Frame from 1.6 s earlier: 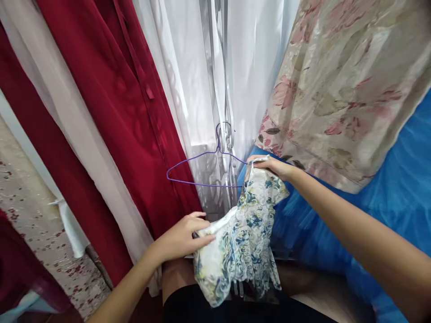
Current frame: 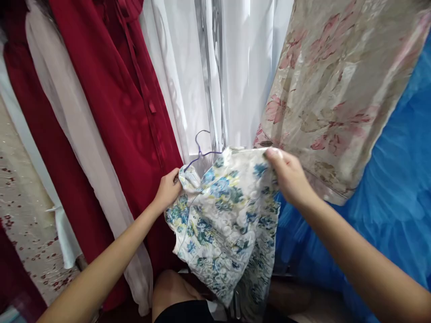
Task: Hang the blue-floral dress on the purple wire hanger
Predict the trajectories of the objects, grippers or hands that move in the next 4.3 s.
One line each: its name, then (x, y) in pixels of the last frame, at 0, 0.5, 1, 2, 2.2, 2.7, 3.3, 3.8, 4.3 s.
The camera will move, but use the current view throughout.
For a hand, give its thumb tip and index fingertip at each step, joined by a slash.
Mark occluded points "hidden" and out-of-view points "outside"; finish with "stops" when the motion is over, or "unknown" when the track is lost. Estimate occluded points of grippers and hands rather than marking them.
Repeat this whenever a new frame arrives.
blue-floral dress: (228, 224) (160, 272) (232, 228) (228, 231) stops
purple wire hanger: (202, 158) (171, 203) (249, 165) (229, 172) stops
left hand: (183, 177)/(187, 175) (211, 182)/(216, 196) (192, 195)/(207, 195) (228, 248)/(219, 232) (231, 252)/(223, 234) stops
right hand: (266, 151)/(258, 162) (239, 220)/(230, 182) (285, 198)/(290, 188) (237, 245)/(238, 257) (242, 250)/(244, 262) (248, 251)/(250, 261) (250, 253)/(253, 265) (253, 255)/(255, 263) (255, 250)/(258, 263)

